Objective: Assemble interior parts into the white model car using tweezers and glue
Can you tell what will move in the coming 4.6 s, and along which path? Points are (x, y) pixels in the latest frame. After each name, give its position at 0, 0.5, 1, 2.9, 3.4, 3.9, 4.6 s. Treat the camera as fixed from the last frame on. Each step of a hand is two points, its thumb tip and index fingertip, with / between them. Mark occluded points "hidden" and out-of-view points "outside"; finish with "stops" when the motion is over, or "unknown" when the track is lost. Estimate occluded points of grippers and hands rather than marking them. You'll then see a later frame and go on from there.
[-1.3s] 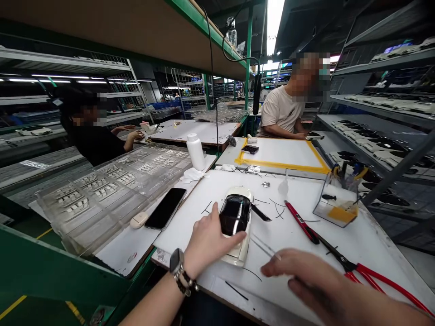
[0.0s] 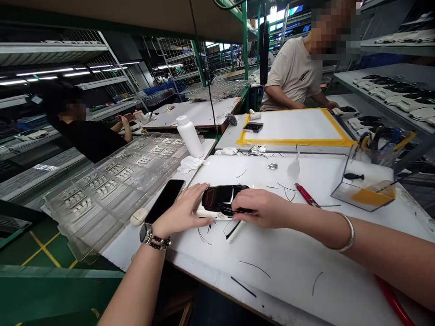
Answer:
black-handled tweezers: (240, 210) (236, 194) (240, 194) (273, 175) (272, 176) (259, 171) (237, 208)
left hand: (212, 220)/(210, 186) (205, 220)/(206, 199) (214, 221)/(218, 215) unknown
right hand: (234, 216)/(238, 218) (228, 200)/(236, 201) (231, 193)/(244, 192) (269, 175)/(269, 176) (267, 174)/(268, 177) (253, 173)/(262, 174) (234, 207)/(242, 209)

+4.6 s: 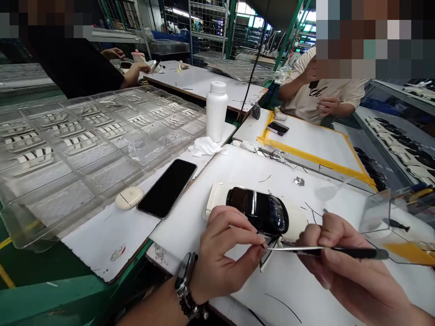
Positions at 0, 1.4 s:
black-handled tweezers: (330, 252) (334, 282)
right hand: (328, 249)/(335, 254) (328, 283)/(353, 292)

